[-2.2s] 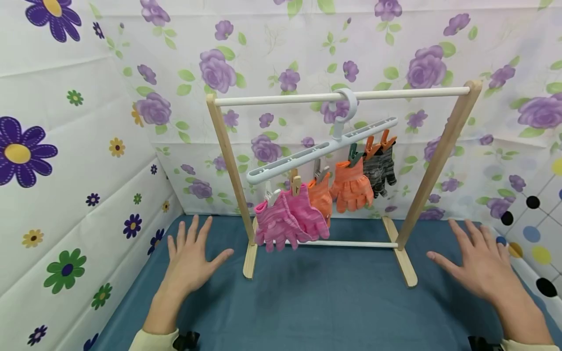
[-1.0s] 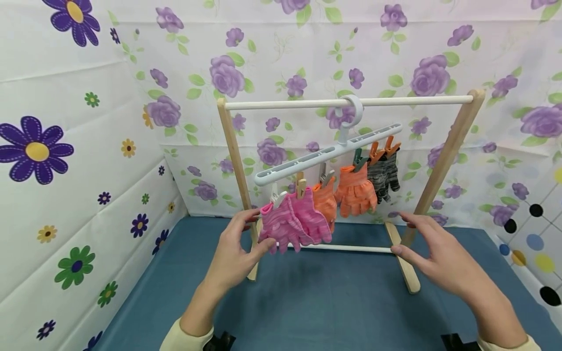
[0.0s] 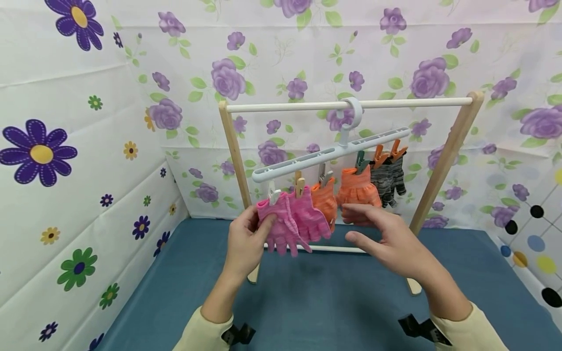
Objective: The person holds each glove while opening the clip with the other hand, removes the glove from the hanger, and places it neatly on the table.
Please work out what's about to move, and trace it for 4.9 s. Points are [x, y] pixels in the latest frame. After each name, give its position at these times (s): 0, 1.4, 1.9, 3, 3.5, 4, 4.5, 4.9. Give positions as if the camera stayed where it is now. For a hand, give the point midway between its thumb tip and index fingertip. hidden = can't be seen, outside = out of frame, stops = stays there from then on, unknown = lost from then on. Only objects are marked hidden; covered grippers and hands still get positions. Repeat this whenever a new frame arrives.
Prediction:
pink glove: [279, 224] [281, 224] [281, 226] [276, 230] [267, 231] [260, 230] [254, 232] [243, 231]
white clip: [274, 196] [274, 196] [268, 183] [265, 184] [268, 181] [263, 167] stops
left hand: [273, 209] [274, 203] [272, 205] [269, 212] [258, 213] [251, 212] [243, 213] [231, 213]
right hand: [340, 219] [268, 182] [267, 180] [265, 180] [266, 180] [266, 178] [267, 179] [271, 185]

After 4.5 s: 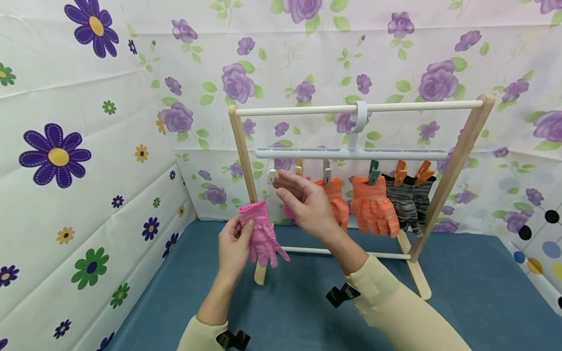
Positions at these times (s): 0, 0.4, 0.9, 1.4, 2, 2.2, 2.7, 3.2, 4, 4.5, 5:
pink glove: [261, 234] [252, 236] [242, 233] [239, 224] [216, 228] [214, 231] [213, 238] [212, 244] [213, 246] [207, 251] [207, 251]
left hand: [250, 215] [239, 215] [225, 213] [213, 209] [201, 212] [199, 214] [201, 222] [203, 229] [203, 233] [203, 217] [205, 203]
right hand: [275, 182] [278, 187] [285, 202] [297, 214] [318, 232] [322, 237] [330, 247] [335, 252] [343, 254] [344, 252] [347, 249]

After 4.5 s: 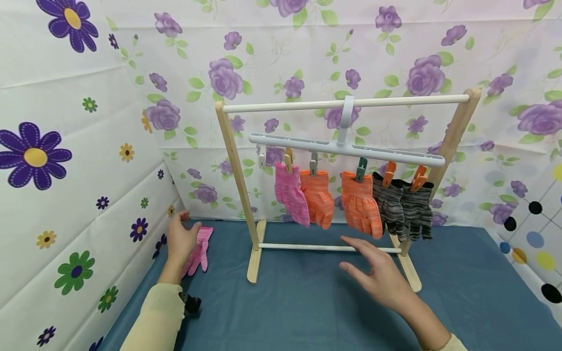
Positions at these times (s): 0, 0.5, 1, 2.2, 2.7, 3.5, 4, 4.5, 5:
pink glove: [291, 193] [291, 193] [291, 193] [291, 193] [292, 197] [290, 202] [290, 208] [291, 212] [292, 214]
left hand: [193, 216] [195, 202] [217, 200] [275, 180] [282, 182] [284, 190] [282, 193] stops
right hand: [335, 248] [338, 245] [338, 241] [338, 236] [324, 221] [293, 183] [286, 170] [283, 164] [281, 168]

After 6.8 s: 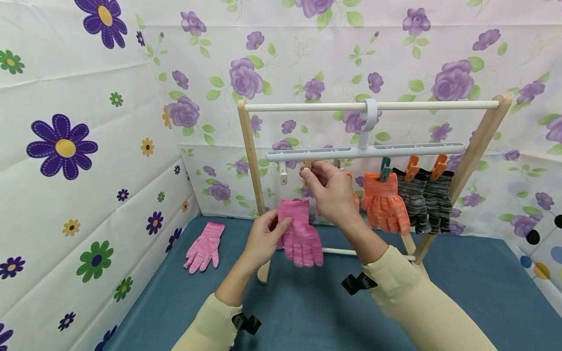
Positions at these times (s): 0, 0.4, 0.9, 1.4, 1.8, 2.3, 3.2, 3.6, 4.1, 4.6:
pink glove: [299, 233] [291, 238] [281, 241] [282, 246] hidden hidden [270, 237] [270, 239] [266, 243] [268, 246]
yellow clip: [306, 173] [303, 168] [304, 167] [321, 157] stops
left hand: [289, 217] [280, 219] [268, 221] [255, 221] [244, 220] [233, 216] [233, 214] [237, 218] [242, 223] [243, 226]
right hand: [298, 169] [298, 166] [300, 167] [306, 172] [311, 179] [317, 195] [333, 224] [337, 233] [342, 242] [345, 249]

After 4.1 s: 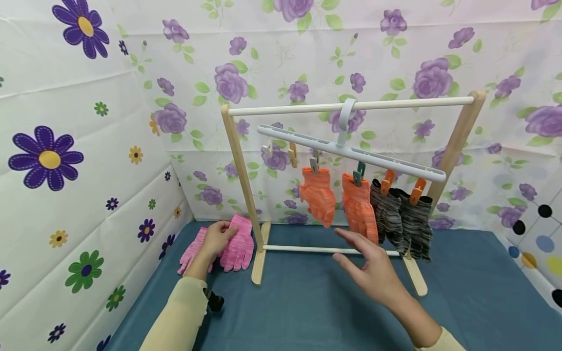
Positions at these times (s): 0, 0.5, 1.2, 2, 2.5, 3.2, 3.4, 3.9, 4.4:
pink glove: [238, 244] [242, 247] [240, 251] [229, 256] stops
left hand: [235, 225] [236, 229] [232, 233] [228, 230] [224, 223] [230, 218] [238, 219] [263, 222] [287, 206]
right hand: [330, 241] [334, 247] [341, 247] [350, 242] [354, 238] [357, 232] [358, 230] [356, 216] [347, 199]

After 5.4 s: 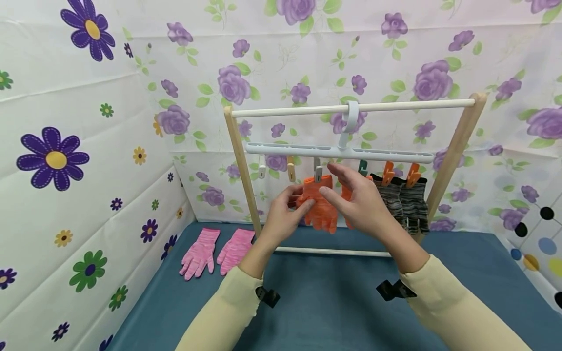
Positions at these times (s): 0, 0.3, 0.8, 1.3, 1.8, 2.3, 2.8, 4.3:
orange glove: [320, 204] [322, 205] [323, 209] [323, 210] [322, 211] [318, 214] [311, 218] [270, 231]
left hand: [308, 193] [310, 193] [311, 196] [311, 197] [310, 198] [307, 202] [300, 207] [259, 222]
right hand: [321, 177] [317, 171] [315, 169] [315, 168] [314, 168] [312, 169] [311, 168] [315, 173]

